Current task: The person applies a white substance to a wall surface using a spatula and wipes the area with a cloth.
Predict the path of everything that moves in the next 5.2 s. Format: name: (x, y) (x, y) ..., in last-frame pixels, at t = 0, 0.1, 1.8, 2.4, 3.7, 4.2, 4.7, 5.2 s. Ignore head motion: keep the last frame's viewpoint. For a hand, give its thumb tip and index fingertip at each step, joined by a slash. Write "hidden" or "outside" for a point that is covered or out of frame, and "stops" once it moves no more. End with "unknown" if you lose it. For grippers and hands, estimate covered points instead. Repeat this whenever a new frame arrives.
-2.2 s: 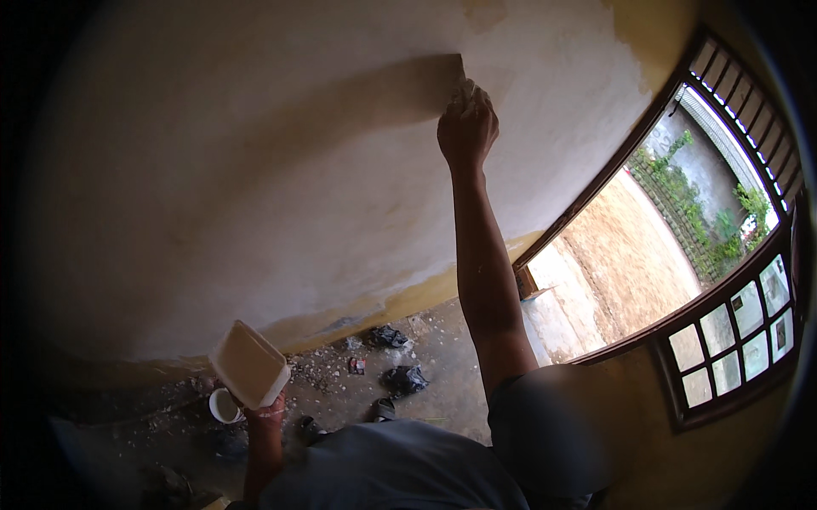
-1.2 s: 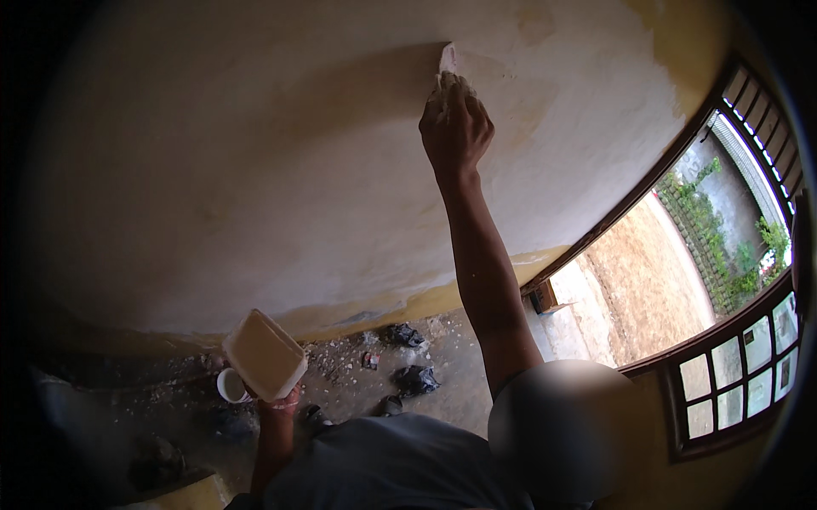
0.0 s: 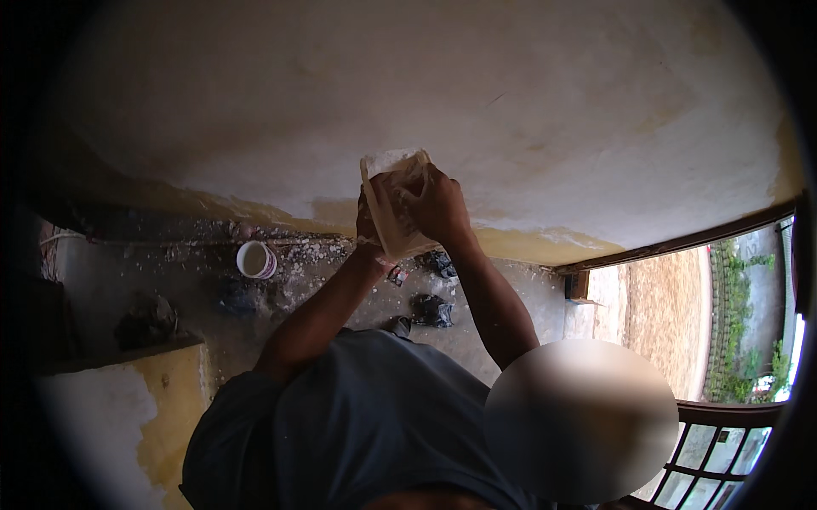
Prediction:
rectangular plastic putty tub: (396, 207) (394, 206) (311, 218) (310, 229) (321, 238) (321, 243) (321, 247) (326, 249)
red putty-covered spatula: (401, 186) (399, 185) hidden (574, 140) hidden (594, 180) (582, 181) (511, 185)
left hand: (413, 198)/(412, 161) (396, 188)/(410, 162) (287, 213)/(313, 199) (287, 221)/(311, 207) (300, 230)/(324, 214) (296, 240)/(319, 225) (295, 246)/(319, 228) (303, 247)/(329, 222)
right hand: (402, 192)/(417, 179) (401, 192)/(415, 180) (729, 91)/(723, 89) (595, 136)/(589, 136) (753, 123)/(750, 122) (584, 177)/(591, 183) (592, 184)/(591, 180) (743, 107)/(737, 103)

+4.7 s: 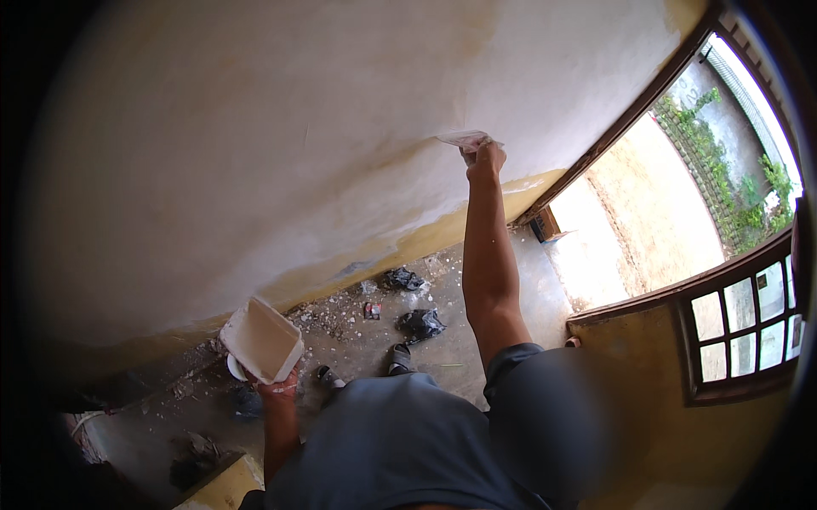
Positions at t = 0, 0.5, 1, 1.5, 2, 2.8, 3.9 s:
rectangular plastic putty tub: (262, 339) (262, 341) (280, 314) (295, 295) (312, 281) (307, 279) (267, 296)
red putty-covered spatula: (470, 140) (388, 194) (278, 280) (296, 274) (326, 245) (311, 260) hidden
left hand: (240, 350)/(253, 323) (242, 350)/(254, 317) (249, 305)/(270, 274) (265, 285)/(291, 256) (287, 269)/(315, 247) (281, 266)/(306, 242) (236, 294)/(256, 267)
right hand: (481, 137)/(479, 134) outside (290, 286)/(289, 274) (297, 270)/(297, 256) (338, 259)/(335, 235) (313, 258)/(316, 247) (455, 19)/(450, 16)

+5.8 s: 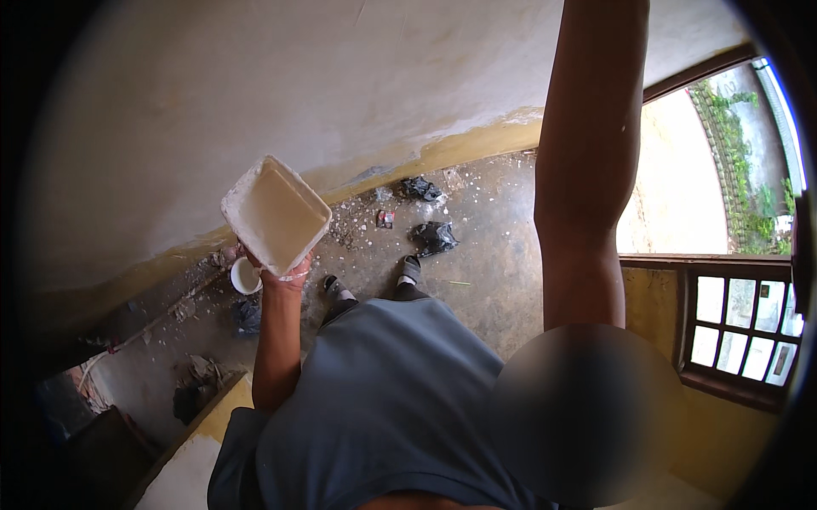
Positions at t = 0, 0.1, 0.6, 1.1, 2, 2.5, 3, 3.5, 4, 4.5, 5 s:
rectangular plastic putty tub: hidden hidden hidden (279, 212) (277, 210) (283, 204) (286, 201) (280, 209) (275, 217) (247, 235) (250, 236)
red putty-covered spatula: hidden hidden (400, 33) (405, 50) (472, 97) outside (453, 106) (438, 80) (534, 33) (386, 102) (456, 95)

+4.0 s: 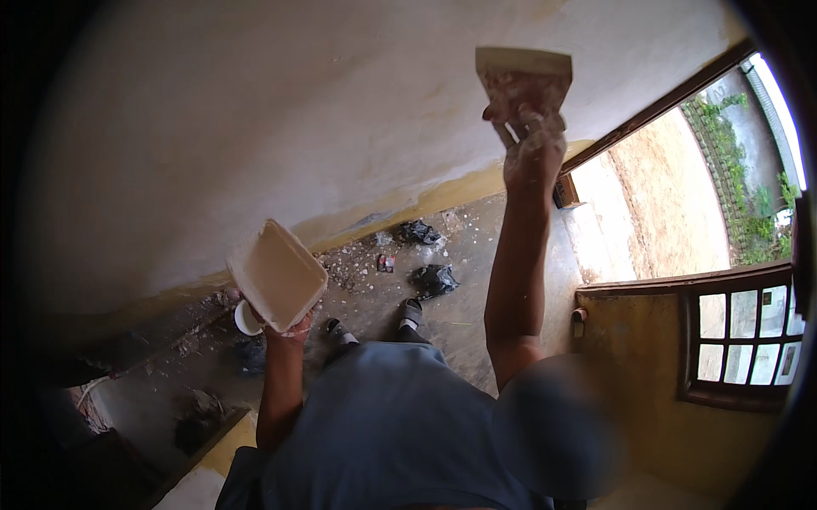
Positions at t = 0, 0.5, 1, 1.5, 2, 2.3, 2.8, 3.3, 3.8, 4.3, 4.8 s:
rectangular plastic putty tub: (277, 275) (251, 290) (254, 291) (256, 292) (259, 293) (260, 292) (262, 290) (262, 295) (273, 290) (306, 286) (317, 296)
red putty-covered spatula: (523, 84) (382, 153) (450, 143) (433, 120) (427, 129) (460, 139) (454, 123) (467, 133) (494, 111) (409, 111) (427, 80)
left hand: (248, 282)/(268, 248) (237, 292)/(252, 268) unknown
right hand: (521, 109)/(527, 94) (375, 172)/(379, 170) (462, 146)/(457, 148) (430, 137)/(442, 129) (434, 145)/(441, 138) (471, 137)/(465, 141) (445, 137)/(454, 135) (469, 148)/(474, 135) (494, 118)/(503, 107) (418, 133)/(431, 108) (413, 120)/(406, 101)

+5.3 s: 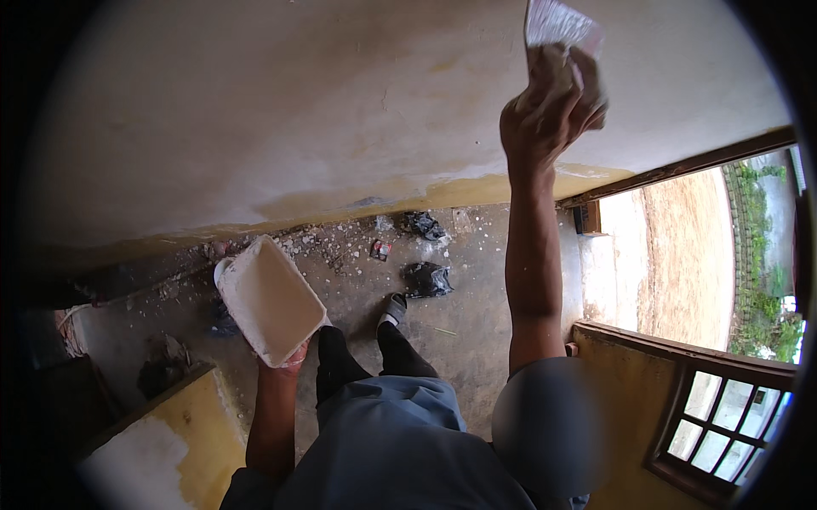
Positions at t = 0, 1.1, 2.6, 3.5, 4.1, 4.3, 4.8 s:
rectangular plastic putty tub: (271, 301) hidden (244, 298) stops
red putty-covered spatula: (560, 36) (407, 122) (364, 135) (413, 173) (465, 27) (426, 132) (513, 164)
right hand: (535, 73)/(540, 57) (383, 145)/(410, 129) (368, 159)/(378, 135) (406, 199)/(398, 175) (446, 36)/outside (412, 162)/(405, 135) (503, 162)/(513, 158)

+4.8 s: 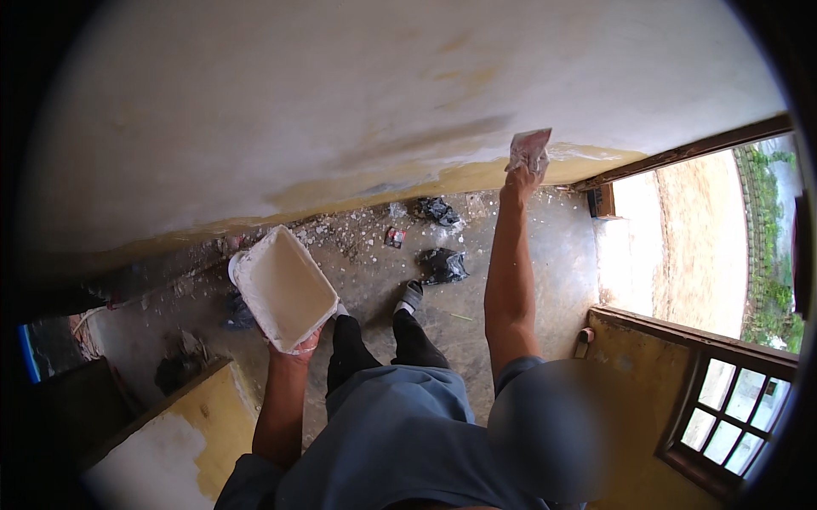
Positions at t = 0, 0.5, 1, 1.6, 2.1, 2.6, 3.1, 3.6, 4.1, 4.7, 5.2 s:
rectangular plastic putty tub: (285, 288) (279, 290) (275, 296) (275, 292) (276, 288) (278, 290) (275, 294) (278, 286) (285, 277) (288, 272) (297, 268)
red putty-covered spatula: (530, 149) (368, 170) (499, 135) (431, 155) (433, 146) (423, 168) (453, 143) (488, 122) (526, 60) (562, 68) (626, 5)
left hand: (266, 291)/(288, 265) (254, 294)/(274, 261) (257, 295)/(267, 261) (257, 286)/(279, 261) (255, 286)/(273, 261) (274, 288)/(269, 251) (259, 288)/(265, 256) (256, 289)/(275, 258) (252, 287)/(281, 249) (258, 272)/(287, 235) (257, 270)/(281, 233)
right hand: (520, 148)/(530, 144) (375, 180)/(382, 162) (494, 138)/(494, 140) (428, 162)/(434, 154) (400, 151)/(419, 150) (429, 164)/(428, 161) (466, 145)/(471, 141) (503, 121)/(506, 118) (525, 73)/(549, 62) (573, 100)/(584, 87) (616, 38)/(624, 21)

